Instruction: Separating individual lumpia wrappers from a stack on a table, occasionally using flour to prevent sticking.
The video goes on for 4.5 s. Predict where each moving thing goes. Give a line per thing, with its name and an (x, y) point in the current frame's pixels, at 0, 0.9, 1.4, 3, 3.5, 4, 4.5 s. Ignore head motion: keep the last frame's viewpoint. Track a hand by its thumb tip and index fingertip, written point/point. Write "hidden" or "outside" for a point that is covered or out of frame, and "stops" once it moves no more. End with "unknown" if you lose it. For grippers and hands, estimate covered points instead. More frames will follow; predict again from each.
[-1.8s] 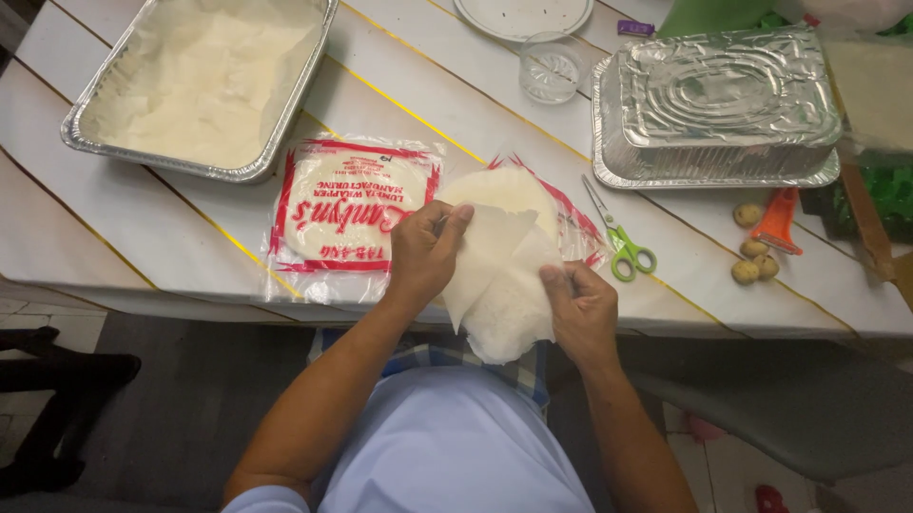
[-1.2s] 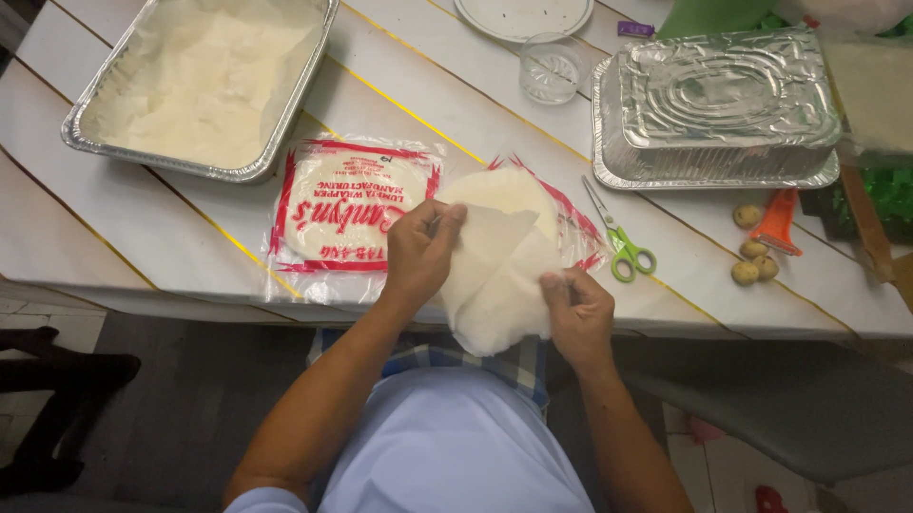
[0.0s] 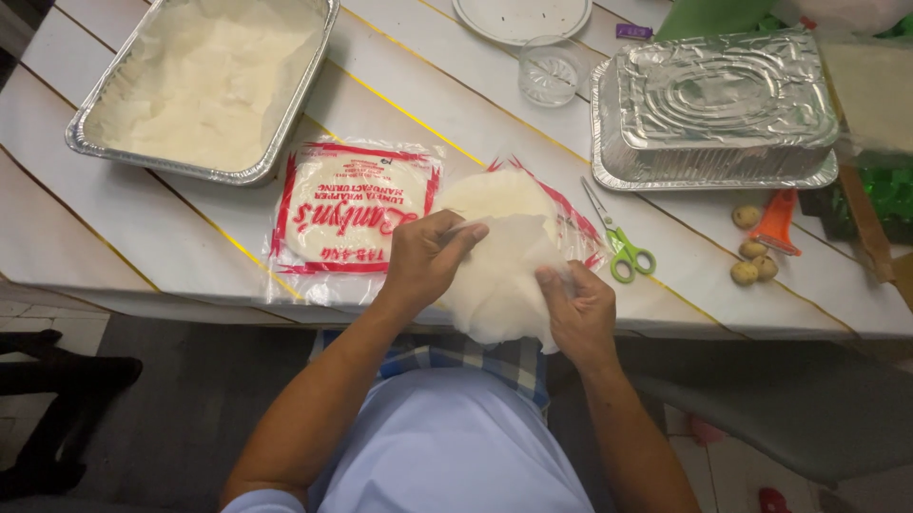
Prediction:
thin white lumpia wrapper: (481, 256) (433, 243) (415, 276) (251, 16) (257, 33) (252, 28) hidden
thin layer of stuck-together lumpia wrappers: (516, 292) (525, 295) (508, 289) (626, 313) (627, 307) (628, 301) (594, 284)
left hand: (485, 230)/(475, 243) (426, 201)/(427, 211) (406, 257)/(406, 244) outside outside (223, 10)/(216, 4) (244, 42)/(239, 44)
right hand: (546, 267)/(541, 285) (562, 260)/(554, 270) (549, 252)/(543, 257) (689, 265)/(692, 273) unknown

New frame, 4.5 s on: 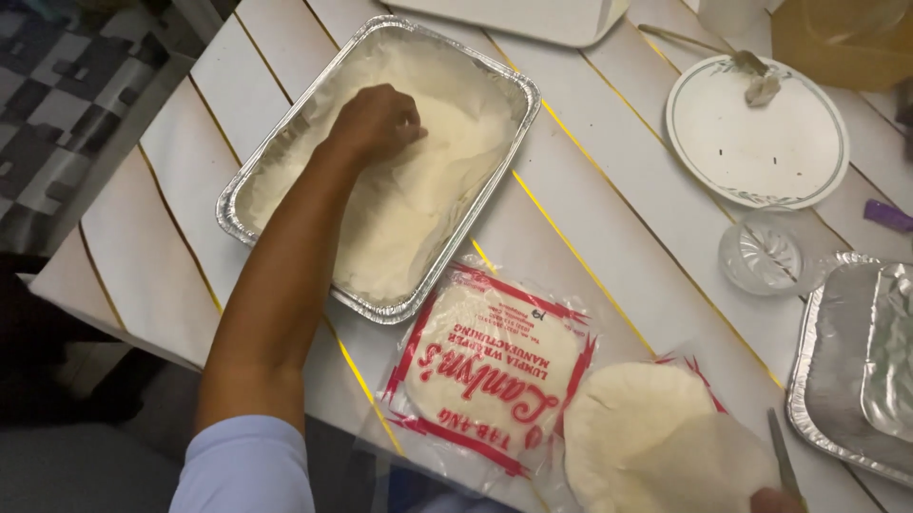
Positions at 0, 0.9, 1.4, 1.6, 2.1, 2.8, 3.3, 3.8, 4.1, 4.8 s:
thin layer of stuck-together lumpia wrappers: (702, 465) outside outside outside (646, 500) (632, 501) outside outside outside outside
left hand: (419, 130)/(412, 129) (548, 492)/(561, 430) (598, 493)/(597, 466) (607, 476)/(602, 459) (614, 454)/(608, 442) (630, 460)/(620, 447) (624, 494)/(613, 457) outside outside outside
right hand: (790, 443)/(794, 447) outside outside outside outside/(729, 487) outside outside outside outside outside

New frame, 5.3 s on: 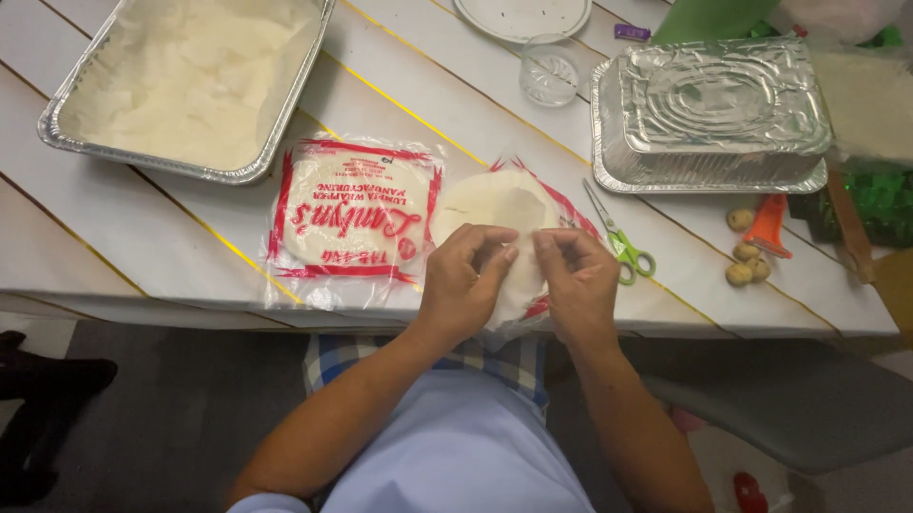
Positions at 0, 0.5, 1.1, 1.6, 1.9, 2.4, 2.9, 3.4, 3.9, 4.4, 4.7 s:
thin layer of stuck-together lumpia wrappers: (519, 256) (498, 259) (496, 257) (486, 258) (485, 256) (490, 252) (492, 259) (489, 270) (488, 276) (484, 280) (478, 287)
left hand: (512, 249)/(515, 233) (501, 227)/(494, 227) (482, 261)/(474, 269) (468, 251)/(462, 265) (468, 249)/(464, 263) (471, 268)/(469, 276) (464, 266)/(463, 271) (482, 262)/(475, 257) (478, 255)/(476, 271) (461, 253)/(463, 270) (474, 249)/(474, 263)
right hand: (542, 234)/(535, 240) (506, 256)/(506, 252) (513, 250)/(513, 251) (495, 274)/(498, 282) (498, 264)/(503, 274) (492, 280)/(497, 278) (497, 274)/(504, 276) (491, 289)/(497, 285) (501, 259)/(501, 270) (503, 258)/(503, 275) (493, 269)/(496, 284)

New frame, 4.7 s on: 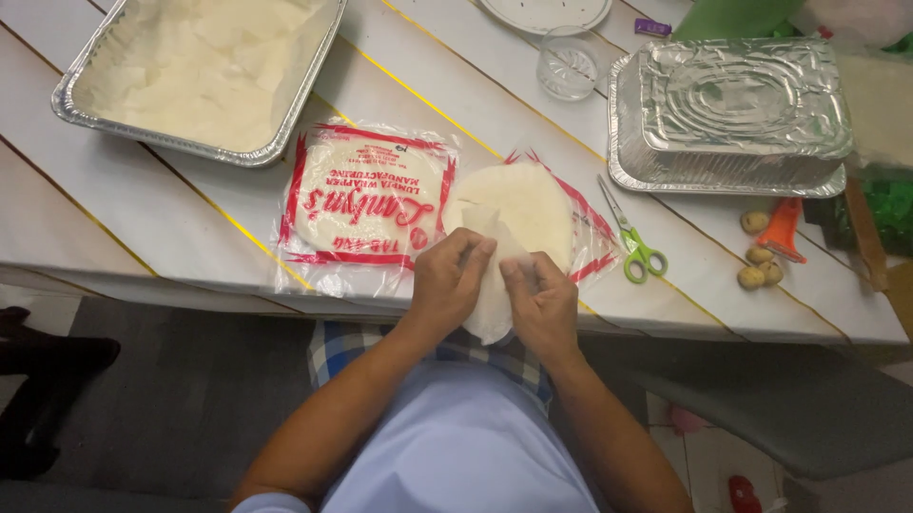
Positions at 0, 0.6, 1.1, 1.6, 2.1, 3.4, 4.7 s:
thin layer of stuck-together lumpia wrappers: (492, 278) (490, 279) (485, 273) (479, 272) (498, 250) (504, 263) (473, 279)
left hand: (490, 239)/(489, 254) (475, 242)/(476, 257) (460, 233)/(463, 250) (479, 264)/(463, 204) (471, 230)/(467, 225) (501, 228)/(498, 234) (454, 247)/(453, 259)
right hand: (508, 261)/(509, 276) (512, 247)/(508, 265) (500, 264)/(501, 262) (492, 259)/(488, 252) (540, 251)/(568, 233) (515, 226)/(517, 227) (472, 253)/(476, 257)

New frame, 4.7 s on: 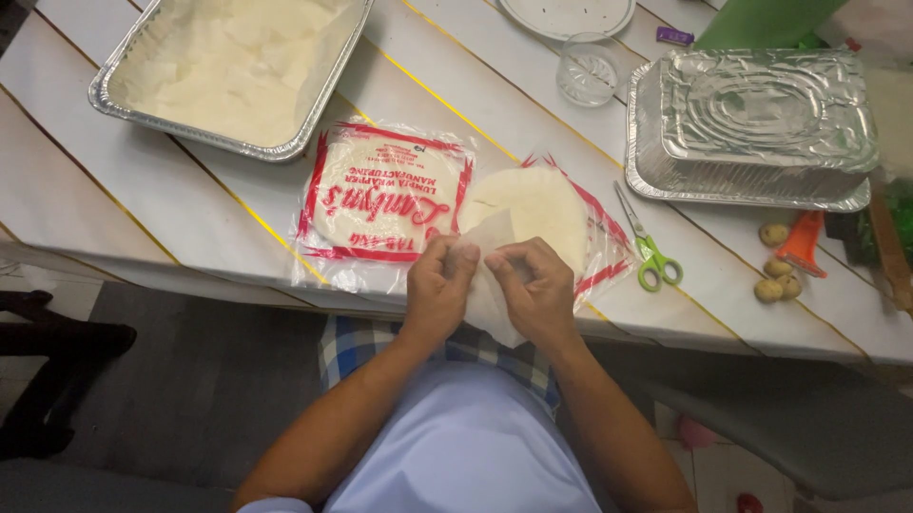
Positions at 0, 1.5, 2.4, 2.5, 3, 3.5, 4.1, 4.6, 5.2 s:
thin layer of stuck-together lumpia wrappers: (489, 278) (502, 278) (506, 274) (506, 276) (510, 279) (513, 279) (517, 275) (507, 287) (517, 279)
left hand: (471, 245)/(470, 257) (493, 242)/(488, 256) (471, 245)/(475, 269) (479, 247)/(479, 267) (512, 238)/(507, 245) (506, 237)/(504, 253) (490, 233)/(489, 252) (514, 233)/(504, 245) (506, 231)/(505, 252)
right hand: (490, 251)/(493, 255) (513, 272)/(526, 272) (539, 253)/(538, 271) (537, 256)/(538, 273) (528, 269)/(540, 267) (539, 253)/(537, 271) (554, 254)/(549, 274) (536, 271)/(538, 282) (546, 254)/(541, 274)

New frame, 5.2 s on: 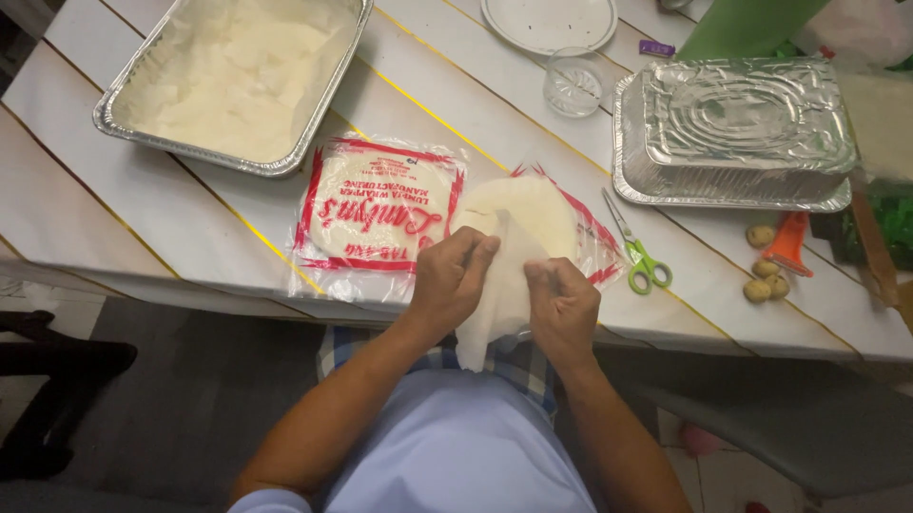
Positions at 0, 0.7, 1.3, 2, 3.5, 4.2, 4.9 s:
left hand: (491, 239)/(491, 259) (473, 238)/(474, 256) (489, 235)/(482, 238) (484, 235)/(486, 258) (499, 261)/(496, 274) (479, 247)/(479, 265) (460, 241)/(461, 258)
right hand: (531, 260)/(528, 279) (548, 259)/(540, 283) (530, 275)/(535, 297) (529, 257)/(530, 274) (509, 259)/(517, 253) (544, 251)/(543, 263) (562, 246)/(558, 263)

